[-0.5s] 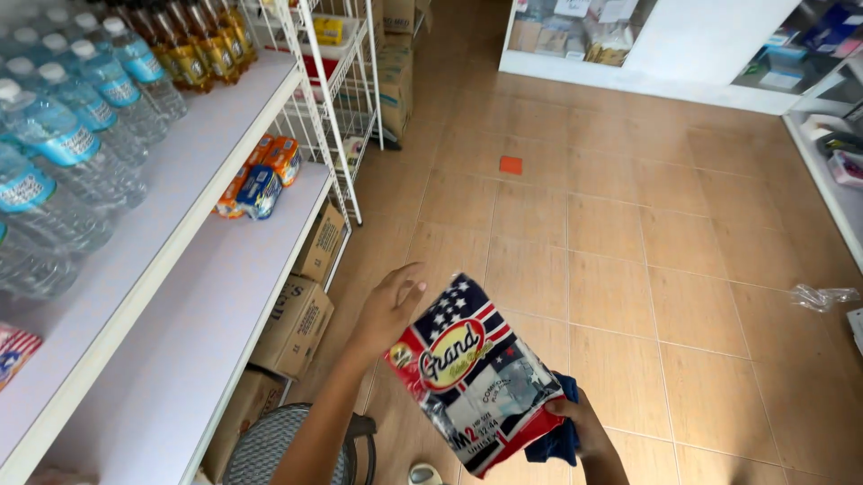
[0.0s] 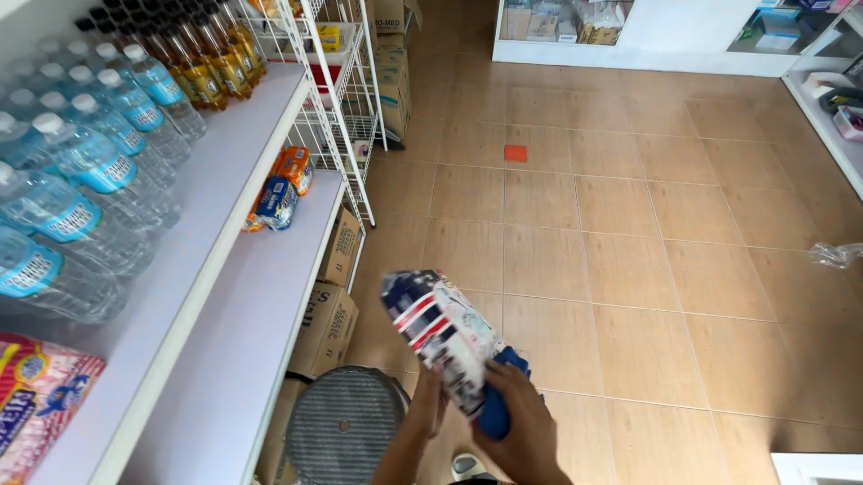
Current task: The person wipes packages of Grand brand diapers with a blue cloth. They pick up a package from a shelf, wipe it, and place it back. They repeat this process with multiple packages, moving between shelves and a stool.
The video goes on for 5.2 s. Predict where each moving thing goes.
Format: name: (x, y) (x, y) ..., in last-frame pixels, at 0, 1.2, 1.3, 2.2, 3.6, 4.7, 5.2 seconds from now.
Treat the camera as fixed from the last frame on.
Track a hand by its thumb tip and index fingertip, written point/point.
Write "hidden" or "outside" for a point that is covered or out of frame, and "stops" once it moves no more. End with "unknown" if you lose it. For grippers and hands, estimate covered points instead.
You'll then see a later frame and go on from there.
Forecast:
red, white and navy Grand diaper pack: (442, 337) (370, 364) (375, 369) (366, 362) (530, 376) (453, 281) (480, 292)
blue cloth: (499, 397) (380, 417) (379, 420) (402, 397) (591, 318) (523, 300) (505, 201)
left hand: (433, 365)/(433, 338) (315, 392)/(347, 381) (322, 394)/(350, 381) (320, 388)/(346, 376) (518, 397)/(518, 373) (414, 308)/(435, 293) (469, 288)/(475, 288)
right hand: (473, 435)/(485, 374) (320, 471)/(348, 401) (320, 472)/(350, 404) (359, 420)/(396, 365) (569, 326)/(580, 290) (509, 328)/(502, 293) (471, 226)/(490, 188)

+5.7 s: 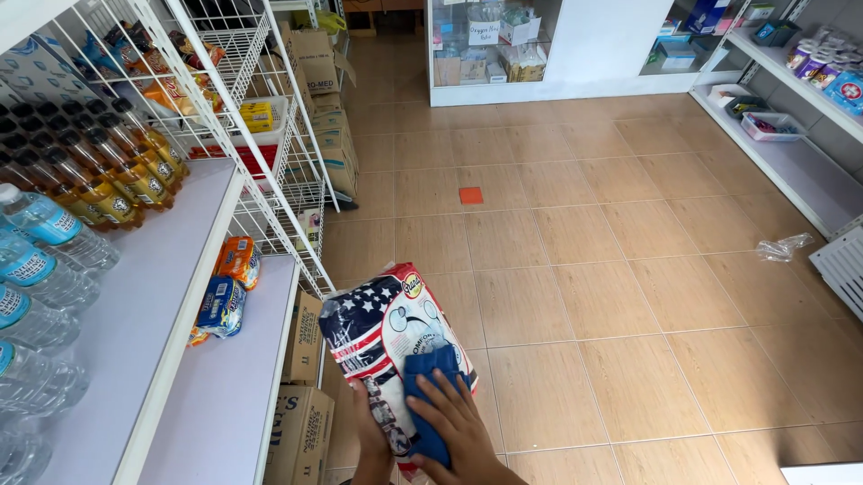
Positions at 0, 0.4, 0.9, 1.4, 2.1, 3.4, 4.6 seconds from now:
red, white and navy Grand diaper pack: (394, 357) (377, 361) (425, 369) (459, 379) (450, 344) (336, 445) outside
blue cloth: (430, 397) (475, 384) (522, 379) (537, 434) (497, 401) (434, 381) outside
left hand: (352, 386)/(379, 368) (331, 405)/(356, 375) (370, 407)/(396, 379) (400, 370)/(398, 345) (435, 387)/(431, 363) outside outside
right hand: (409, 448)/(407, 398) (456, 420)/(464, 375) (520, 378)/(516, 349) (509, 429)/(503, 398) (465, 431)/(485, 379) (408, 404)/(370, 380) outside

